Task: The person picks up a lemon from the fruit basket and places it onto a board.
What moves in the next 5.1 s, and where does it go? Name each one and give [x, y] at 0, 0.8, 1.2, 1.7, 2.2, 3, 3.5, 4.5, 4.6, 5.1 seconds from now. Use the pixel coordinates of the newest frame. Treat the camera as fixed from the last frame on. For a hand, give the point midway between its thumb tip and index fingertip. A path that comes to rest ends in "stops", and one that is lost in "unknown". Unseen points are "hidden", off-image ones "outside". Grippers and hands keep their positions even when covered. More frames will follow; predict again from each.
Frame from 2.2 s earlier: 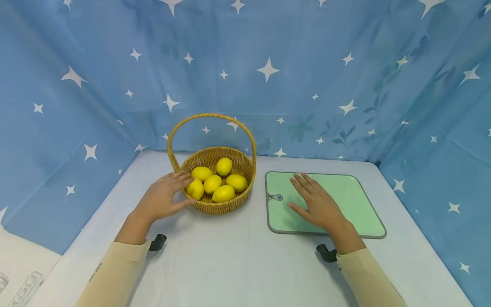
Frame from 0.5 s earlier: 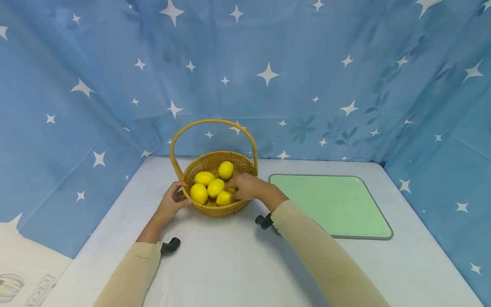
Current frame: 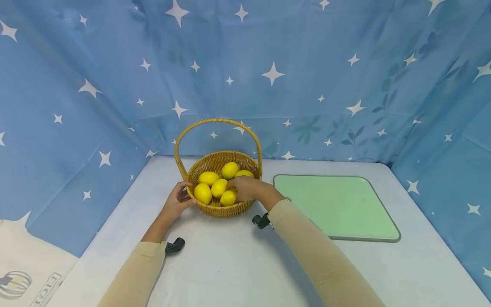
yellow lemon: [229, 198] [236, 189] [243, 185] [261, 181] [274, 182] [285, 182] [289, 183] stops
right hand: [231, 196] [238, 190] [246, 185] [264, 182] [277, 183] [289, 183] [292, 183] stops

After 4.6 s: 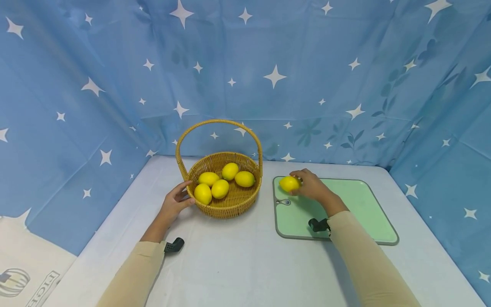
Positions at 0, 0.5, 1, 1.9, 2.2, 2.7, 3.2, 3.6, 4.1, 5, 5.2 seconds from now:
yellow lemon: [245, 179] [245, 179] [245, 179] [245, 179] [243, 180] [240, 181] [239, 183] [237, 187] [236, 187] [247, 181] [254, 179]
right hand: [294, 184] [295, 184] [288, 182] [249, 182] [241, 184] [236, 181] [238, 180] [239, 183] [236, 184] [250, 181] [256, 179]

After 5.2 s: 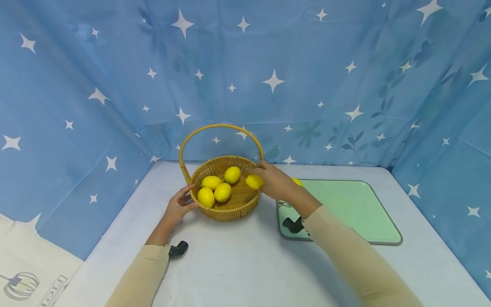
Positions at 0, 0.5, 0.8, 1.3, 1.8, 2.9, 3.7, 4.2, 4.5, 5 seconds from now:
yellow lemon: [255, 181] [273, 176] [286, 176] [305, 177] [316, 181] [320, 184] stops
right hand: [258, 181] [277, 177] [289, 177] [308, 178] [320, 182] [324, 185] [313, 178] [280, 179] [260, 183] [240, 191]

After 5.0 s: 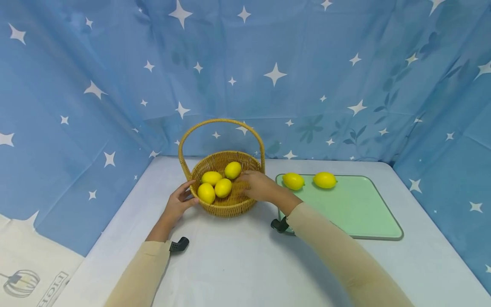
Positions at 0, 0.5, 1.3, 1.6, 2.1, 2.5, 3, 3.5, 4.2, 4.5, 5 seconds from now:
yellow lemon: [223, 188] [223, 188] [224, 190] [228, 193] [234, 193] [238, 187] [248, 180] [265, 179] [298, 184] [312, 185] [334, 180]
right hand: [241, 188] [229, 189] [227, 196] [227, 196] [234, 194] [239, 188] [252, 178] [269, 179] [301, 186] [315, 187] [339, 182]

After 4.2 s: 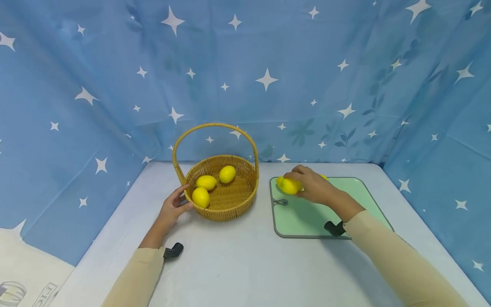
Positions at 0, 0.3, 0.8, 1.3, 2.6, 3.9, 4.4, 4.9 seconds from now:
yellow lemon: [291, 186] [304, 186] [326, 182] [344, 183] [354, 187] [353, 185] [352, 184] [356, 185]
right hand: [294, 188] [308, 188] [331, 183] [348, 185] [361, 188] [360, 185] [353, 185] [322, 190]

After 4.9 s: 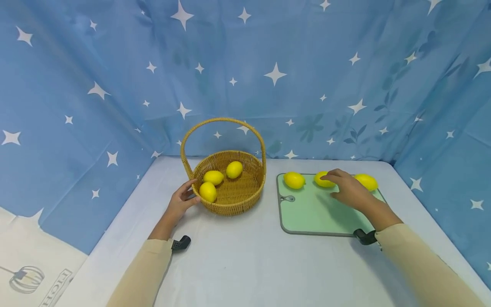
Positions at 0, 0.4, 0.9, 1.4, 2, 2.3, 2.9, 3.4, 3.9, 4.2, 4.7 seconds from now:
yellow lemon: [208, 192] [208, 192] [208, 192] [208, 192] [208, 192] [208, 192] [210, 194] [219, 196] [222, 197] stops
right hand: [330, 188] [292, 189] [256, 188] [241, 187] [227, 189] [221, 194] [217, 197] [221, 197] [228, 195] stops

